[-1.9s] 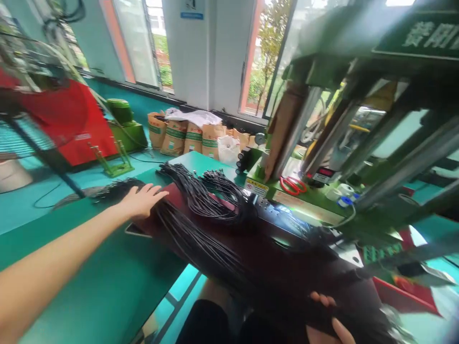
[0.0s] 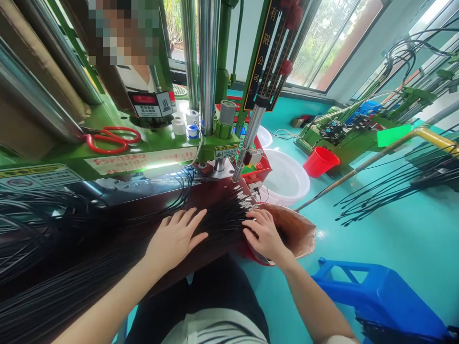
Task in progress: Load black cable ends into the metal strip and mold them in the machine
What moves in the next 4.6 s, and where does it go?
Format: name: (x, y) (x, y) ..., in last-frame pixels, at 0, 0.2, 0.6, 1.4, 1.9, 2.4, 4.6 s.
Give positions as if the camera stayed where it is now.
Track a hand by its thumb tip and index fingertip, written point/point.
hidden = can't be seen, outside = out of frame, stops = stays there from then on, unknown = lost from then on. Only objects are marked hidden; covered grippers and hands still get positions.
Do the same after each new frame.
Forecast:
long bundle of black cables with metal tips: (115, 268) (112, 270) (111, 270) (100, 272) (81, 288) (23, 306) (52, 303)
left hand: (203, 231)/(206, 211) (200, 226)/(206, 211) (205, 226)/(206, 222) (192, 235)/(192, 232) (167, 248)/(165, 251) (130, 251)/(129, 248) outside/(14, 318)
right hand: (246, 227)/(241, 224) (246, 203)/(238, 198) (260, 210)/(248, 206) (259, 199)/(253, 203) (246, 205)/(242, 208) (235, 211)/(226, 210) (84, 298)/(86, 301)

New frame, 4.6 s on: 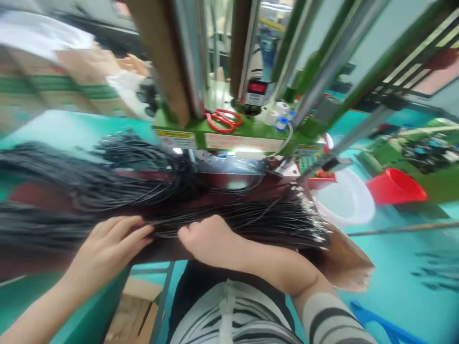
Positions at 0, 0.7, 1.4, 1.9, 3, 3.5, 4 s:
long bundle of black cables with metal tips: (154, 227) (193, 221) (163, 220) (191, 216) (155, 225) (155, 225) (240, 216)
small batch of black cables with molded ends: (247, 184) (247, 184) (247, 184) (247, 184) (249, 159) stops
left hand: (144, 240)/(151, 230) (12, 226)/(11, 208) unknown
right hand: (190, 238)/(191, 240) (168, 223)/(170, 229) (181, 228)/(190, 221) (308, 210)/(304, 207) (268, 154)/(263, 146) unknown

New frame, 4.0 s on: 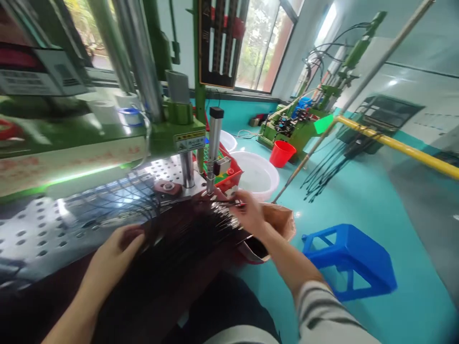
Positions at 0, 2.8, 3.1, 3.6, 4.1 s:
long bundle of black cables with metal tips: (147, 282) outside outside outside outside
small batch of black cables with molded ends: (122, 204) outside outside hidden hidden
slotted metal strip: hidden (140, 224) (73, 262) hidden hidden
right hand: (227, 205)/(229, 197) (168, 217)/(167, 216) (81, 262)/(72, 259) outside outside

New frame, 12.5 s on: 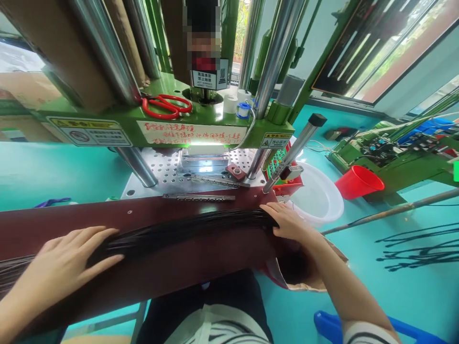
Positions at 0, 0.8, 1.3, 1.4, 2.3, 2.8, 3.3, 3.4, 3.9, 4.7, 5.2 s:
long bundle of black cables with metal tips: (133, 242) (145, 240) (83, 245) stops
handful of black cables with metal tips: hidden hidden (255, 260) (247, 270) (186, 231) (179, 237) (217, 247) (217, 245) (203, 240) stops
slotted metal strip: (199, 198) (199, 198) (199, 198) (199, 198) (190, 182) (208, 188) (236, 201) (235, 200) (240, 199) (225, 198) (229, 201)
left hand: (128, 246)/(129, 228) (220, 210)/(216, 211) (229, 303)/(231, 297) (245, 297)/(244, 287) (206, 207)/(205, 215) (194, 208)/(194, 215) (244, 230)/(236, 234) (241, 231)/(236, 235) (224, 216)/(221, 221) (232, 222)/(226, 233) (224, 213)/(217, 224)
right hand: (274, 225)/(258, 207) (233, 257)/(224, 236) (262, 231)/(243, 235) (243, 252)/(224, 256) (220, 186)/(212, 178) (232, 206)/(227, 206) (250, 214)/(238, 206) (248, 216)/(237, 207) (250, 217)/(241, 206) (240, 224)/(233, 210) (244, 222)/(235, 210)

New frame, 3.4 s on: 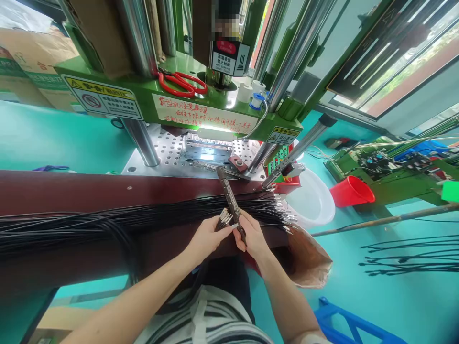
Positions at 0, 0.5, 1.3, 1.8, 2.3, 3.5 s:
handful of black cables with metal tips: (214, 235) (204, 230) (207, 233) (205, 231) (201, 230) (190, 221)
slotted metal strip: (231, 202) (235, 201) (224, 200) (226, 201) (219, 202) (224, 202)
left hand: (233, 226)/(229, 229) (221, 214)/(218, 217) (227, 219)/(221, 226) (221, 211)/(215, 219) (218, 211)/(213, 217) (200, 198)/(203, 204)
right hand: (240, 215)/(232, 207) (241, 217)/(236, 206) (233, 221)/(229, 209) stops

